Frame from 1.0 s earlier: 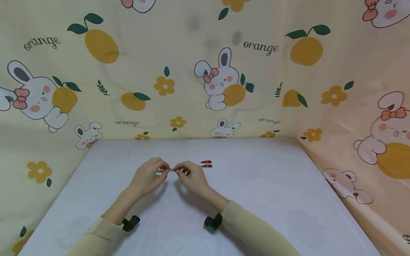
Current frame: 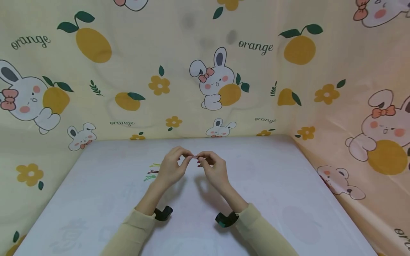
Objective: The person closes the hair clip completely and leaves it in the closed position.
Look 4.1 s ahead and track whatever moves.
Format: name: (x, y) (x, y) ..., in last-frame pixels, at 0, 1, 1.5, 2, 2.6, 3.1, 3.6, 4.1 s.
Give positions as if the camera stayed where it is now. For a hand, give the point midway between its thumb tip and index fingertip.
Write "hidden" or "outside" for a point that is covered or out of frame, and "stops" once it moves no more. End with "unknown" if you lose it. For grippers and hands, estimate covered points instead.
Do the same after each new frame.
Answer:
red snap hair clip: (195, 156) (204, 157) (203, 157) (203, 160) stops
left hand: (196, 157) (204, 158) (203, 159) (202, 159) (202, 161) stops
right hand: (202, 157) (212, 158) stops

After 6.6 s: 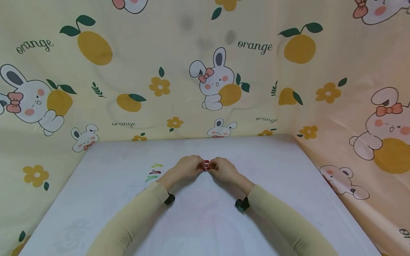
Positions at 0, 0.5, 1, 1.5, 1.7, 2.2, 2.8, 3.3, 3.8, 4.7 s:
left hand: (207, 170) (206, 170) (206, 171) (202, 165) (199, 163) (184, 160) (162, 163) (153, 174) (152, 179) (152, 178)
right hand: (213, 170) (212, 170) (212, 170) (212, 165) (210, 162) (201, 160) (187, 161) (179, 167) (171, 172) (160, 176)

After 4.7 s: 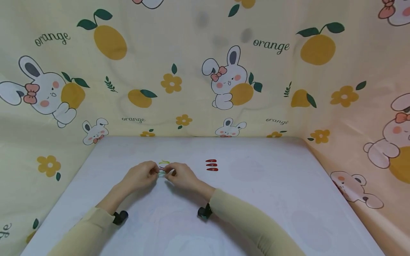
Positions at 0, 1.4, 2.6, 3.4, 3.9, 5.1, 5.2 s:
green snap hair clip: (161, 174) (180, 161) (212, 155) (215, 158) stops
left hand: (160, 174) (180, 160) (212, 155) (214, 159) stops
right hand: (168, 173) (187, 162) (220, 154) (222, 159) stops

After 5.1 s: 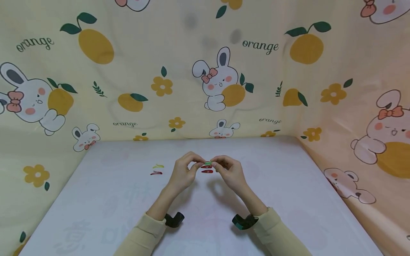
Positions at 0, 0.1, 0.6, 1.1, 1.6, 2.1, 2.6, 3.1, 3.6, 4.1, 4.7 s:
green snap hair clip: (208, 163) (208, 162) (209, 162) (209, 162) (209, 165) (209, 168) (208, 173) stops
left hand: (208, 163) (208, 163) (209, 164) (209, 163) (209, 166) (210, 169) (209, 174) stops
right hand: (215, 163) (215, 162) (216, 161) (215, 161) (214, 165) (215, 168) (216, 174) (214, 176) (214, 176) (214, 176) (215, 173)

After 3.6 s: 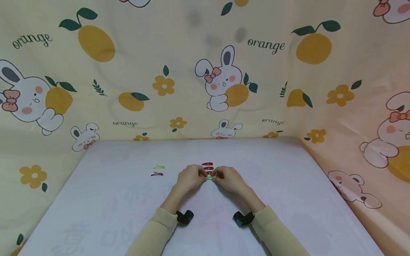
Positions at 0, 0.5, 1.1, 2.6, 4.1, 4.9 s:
red snap hair clip: (157, 174) (157, 174) (157, 174) (157, 174) (158, 171) (163, 164)
left hand: (210, 178) (210, 178) (210, 178) (162, 153) (158, 172) (164, 165)
right hand: (216, 178) (216, 178) (217, 175) (194, 152) (167, 166) (170, 165)

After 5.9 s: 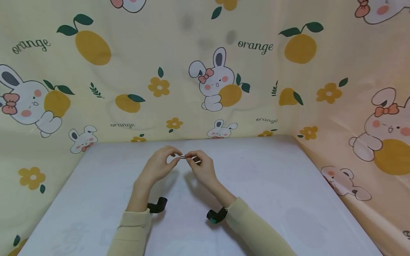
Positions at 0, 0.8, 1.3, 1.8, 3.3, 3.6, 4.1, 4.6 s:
red snap hair clip: (183, 157) (198, 158) (201, 159) (201, 162) stops
left hand: (185, 157) (199, 160) (201, 161) (201, 161) (202, 162) stops
right hand: (190, 157) (207, 160) (209, 160) (209, 162) stops

